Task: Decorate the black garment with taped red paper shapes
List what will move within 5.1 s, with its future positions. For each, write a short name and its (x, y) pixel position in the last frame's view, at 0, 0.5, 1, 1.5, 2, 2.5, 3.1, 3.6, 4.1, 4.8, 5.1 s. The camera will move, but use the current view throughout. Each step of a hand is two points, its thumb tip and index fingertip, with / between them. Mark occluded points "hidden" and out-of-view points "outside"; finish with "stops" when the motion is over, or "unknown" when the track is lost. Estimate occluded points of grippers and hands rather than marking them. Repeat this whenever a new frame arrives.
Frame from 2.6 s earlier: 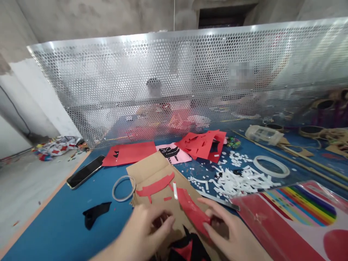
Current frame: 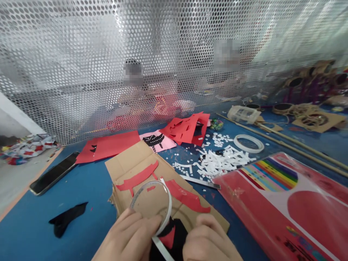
thin white tape roll: (121, 179) (110, 166) (107, 167) stops
curved red paper strip with white tab: (188, 197) (188, 197) (186, 194) (191, 201) (193, 202) (197, 208) (196, 201) (196, 200) (196, 200) (195, 199) (195, 196)
strip of white tape: hidden hidden (202, 185) (197, 209) (197, 210) (197, 224) (195, 226) stops

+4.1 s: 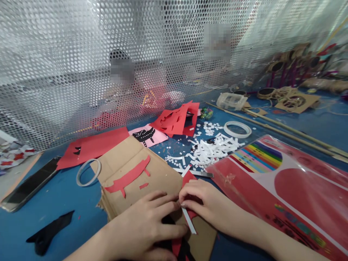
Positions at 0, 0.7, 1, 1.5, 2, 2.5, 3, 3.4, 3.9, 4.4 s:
curved red paper strip with white tab: (189, 194) (189, 193) (188, 190) (190, 191) (190, 189) (190, 188) (196, 183) (193, 194) (193, 198) (190, 198)
strip of white tape: (189, 220) (189, 220) (189, 221) (189, 212) (188, 210) (187, 207) (185, 204) (188, 222) (189, 229) (185, 231)
left hand: outside/(191, 234) outside/(195, 228) outside/(198, 230) outside/(199, 221) outside/(198, 218) outside/(200, 222) (187, 227)/(191, 222) (187, 216)/(189, 232) (194, 227)/(192, 239) (188, 224)/(185, 236)
right hand: (185, 200)/(181, 206) (185, 201)/(181, 205) (186, 200)/(184, 207) (198, 176)/(193, 181) (203, 169)/(194, 165) (191, 172)/(189, 153) (204, 164)/(206, 150) (198, 171)/(200, 157) (195, 174)/(198, 159) (210, 164)/(197, 158)

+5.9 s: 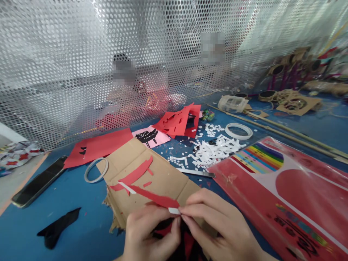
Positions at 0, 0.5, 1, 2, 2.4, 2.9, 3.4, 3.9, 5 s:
curved red paper strip with white tab: (155, 197) (156, 198) (156, 197) (157, 195) (158, 197) (162, 197) (166, 192) (171, 192) (176, 195)
strip of white tape: (175, 211) (175, 211) (174, 211) (176, 209) (178, 209) (176, 210) (182, 217) (179, 212) (191, 207)
left hand: (176, 213)/(187, 217) (177, 214)/(186, 218) (175, 212)/(184, 216) (177, 213)/(186, 219) (177, 214)/(184, 220) (177, 215)/(183, 224) (179, 223)/(181, 233) (179, 223)/(177, 229) (183, 213)/(172, 215)
right hand: (190, 213)/(180, 217) (189, 214)/(180, 218) (189, 213)/(180, 218) (190, 208)/(184, 217) (191, 211)/(186, 219) (188, 212)/(181, 220) (189, 212)/(188, 223) (187, 211)/(185, 217) (199, 203)/(205, 215)

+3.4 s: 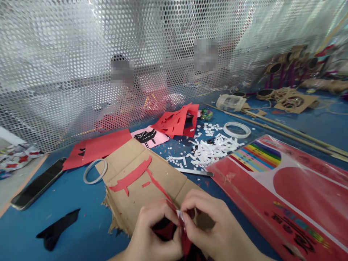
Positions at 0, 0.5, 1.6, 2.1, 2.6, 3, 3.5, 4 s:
curved red paper strip with white tab: (164, 192) (169, 191) (174, 194) (160, 183) (176, 196) (182, 194) (196, 186) (195, 187)
strip of white tape: (180, 216) (177, 212) (188, 207) (203, 175) hidden hidden hidden hidden
left hand: (177, 222)/(179, 233) (177, 223)/(175, 229) (181, 213)/(170, 215) (163, 190)/(160, 195) (182, 219)/(173, 223) (191, 223)/(182, 223) (193, 218)/(189, 219) (192, 218)/(190, 222)
right hand: (186, 211)/(185, 222) (184, 211)/(183, 216) (196, 203)/(202, 214) (218, 173)/(219, 182) (194, 181)/(187, 194) (184, 199)/(180, 198) (189, 188)/(190, 189) (188, 187)/(188, 188)

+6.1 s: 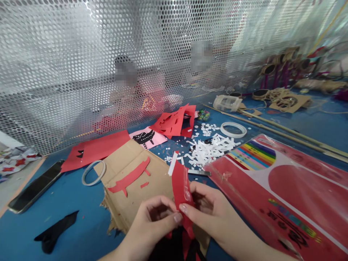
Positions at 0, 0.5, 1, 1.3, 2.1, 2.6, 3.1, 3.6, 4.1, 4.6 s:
thin white tape roll: (94, 173) (94, 173) (89, 175) (93, 173) (90, 149) (171, 201) (165, 201) (166, 202) (164, 188) (129, 163)
curved red paper strip with white tab: (183, 196) (185, 195) (182, 192) (181, 193) (200, 196) (191, 186) stops
strip of white tape: hidden hidden hidden hidden hidden hidden hidden hidden (180, 212) (195, 202)
left hand: (185, 213)/(179, 216) (188, 223)/(177, 211) (90, 174)/(93, 177) (100, 179)/(102, 173) (103, 154)/(102, 156) (182, 223)/(194, 227) (181, 229)/(196, 215) (171, 215)/(178, 224) (164, 207)/(187, 197) (132, 168)/(144, 160)
right hand: (179, 204)/(180, 204) (184, 194)/(181, 193) (189, 192)/(177, 179) (187, 189)/(176, 181) (205, 174)/(192, 169) (190, 217)/(178, 198) (189, 210)/(183, 211) (200, 206)/(196, 214) (212, 221)/(234, 236) (264, 182)/(280, 177)

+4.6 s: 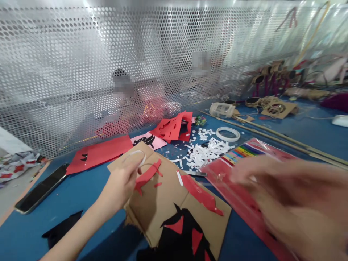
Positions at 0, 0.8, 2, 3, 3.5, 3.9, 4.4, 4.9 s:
thin white tape roll: (132, 164) (132, 178) stops
curved red paper strip with white tab: (200, 194) (209, 198) (208, 207) (205, 205) (204, 206) (209, 211) (220, 218) (231, 250)
strip of white tape: (190, 194) (206, 187) (196, 196) (195, 197) (193, 195) (194, 196) (198, 199) (203, 223)
left hand: (135, 168)/(146, 161) (188, 211)/(203, 197) (182, 209)/(199, 201) (186, 212)/(202, 204) (185, 213)/(202, 206) (183, 213)/(203, 206) (185, 213)/(200, 201) (201, 210)/(208, 218)
right hand: (242, 172)/(251, 166) (205, 180)/(197, 176) (194, 187)/(189, 181) (194, 187)/(189, 182) (192, 175)/(189, 172) (194, 173)/(189, 167) (194, 174)/(191, 156) (200, 194)/(198, 175)

